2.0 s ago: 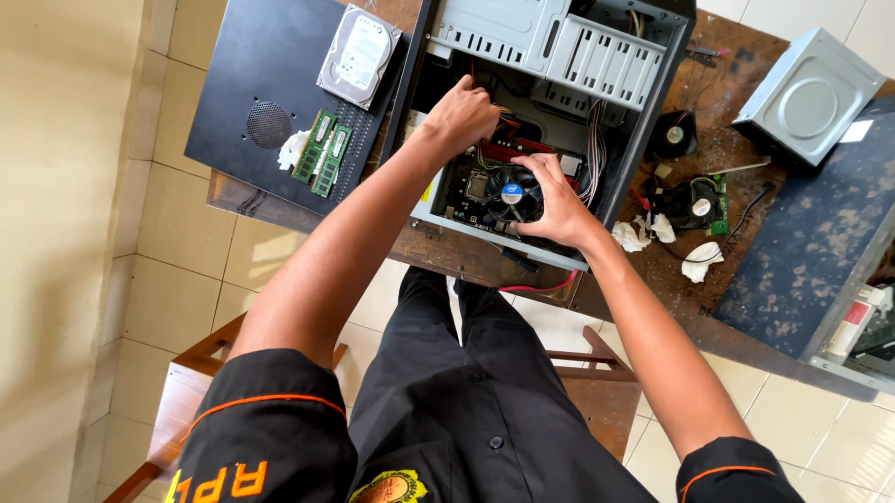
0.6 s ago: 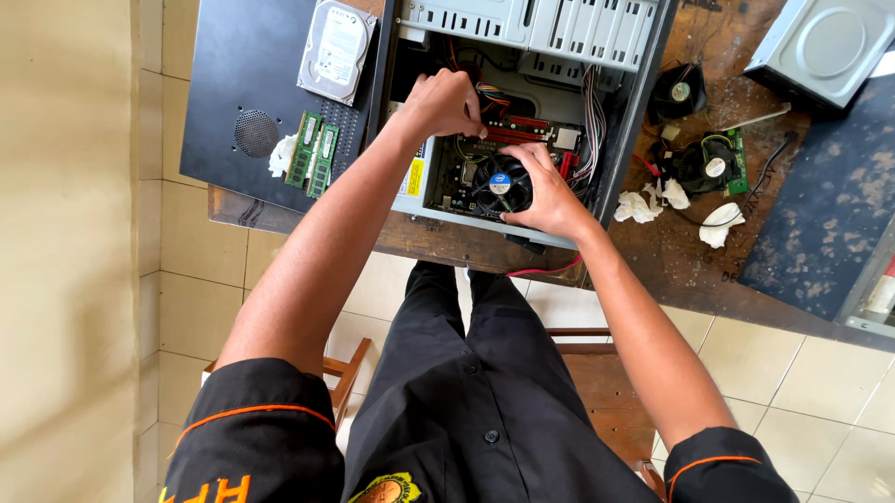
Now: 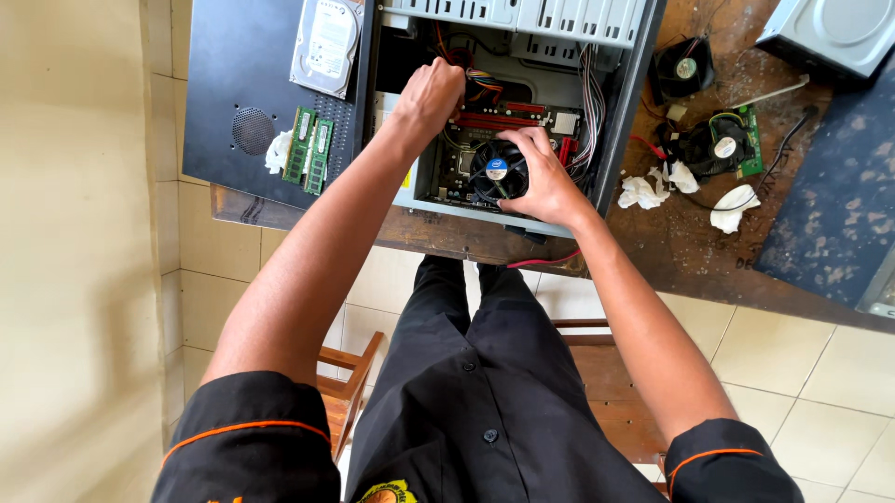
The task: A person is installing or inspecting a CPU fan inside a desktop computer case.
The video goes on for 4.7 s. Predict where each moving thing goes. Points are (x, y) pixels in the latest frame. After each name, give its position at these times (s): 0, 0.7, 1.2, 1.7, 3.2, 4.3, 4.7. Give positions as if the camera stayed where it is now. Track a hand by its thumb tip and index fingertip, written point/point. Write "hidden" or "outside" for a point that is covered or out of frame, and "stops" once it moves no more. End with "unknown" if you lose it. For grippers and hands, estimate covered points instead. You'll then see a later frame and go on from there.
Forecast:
left hand: (455, 99)/(453, 107) (466, 94)/(465, 107) (465, 95)/(470, 100) (468, 92)/(470, 99) (462, 97)/(465, 99) stops

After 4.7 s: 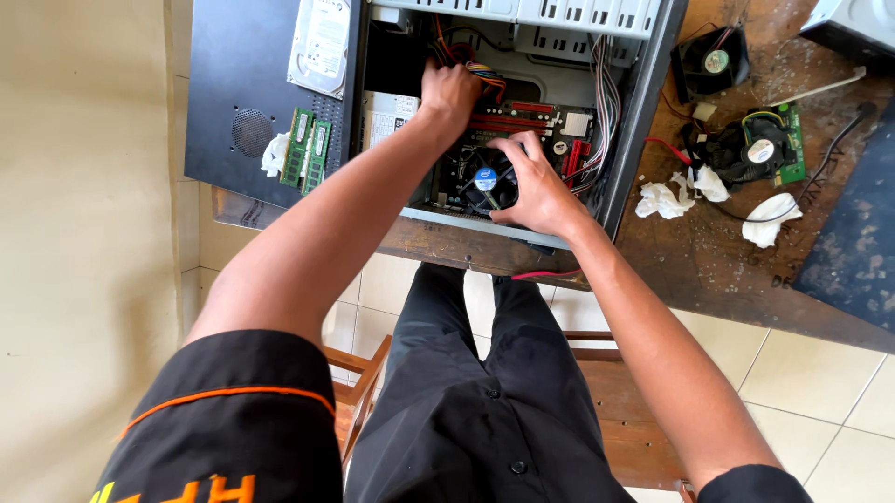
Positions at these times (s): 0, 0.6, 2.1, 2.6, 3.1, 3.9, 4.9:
motherboard with black CPU fan: (491, 175) (491, 177) (486, 149) (480, 157) (477, 150) (483, 150) (488, 150)
left hand: (456, 106)/(462, 96) (460, 120)/(452, 75) (455, 192)/(479, 121) (458, 184)/(471, 122) (456, 189)/(476, 108) (461, 189)/(481, 109) (464, 189)/(484, 108)
right hand: (489, 219)/(488, 146) (490, 222)/(486, 149) (472, 181)/(484, 111) (484, 204)/(479, 118) (521, 172)/(521, 121) (503, 184)/(514, 176) (520, 133)/(520, 112)

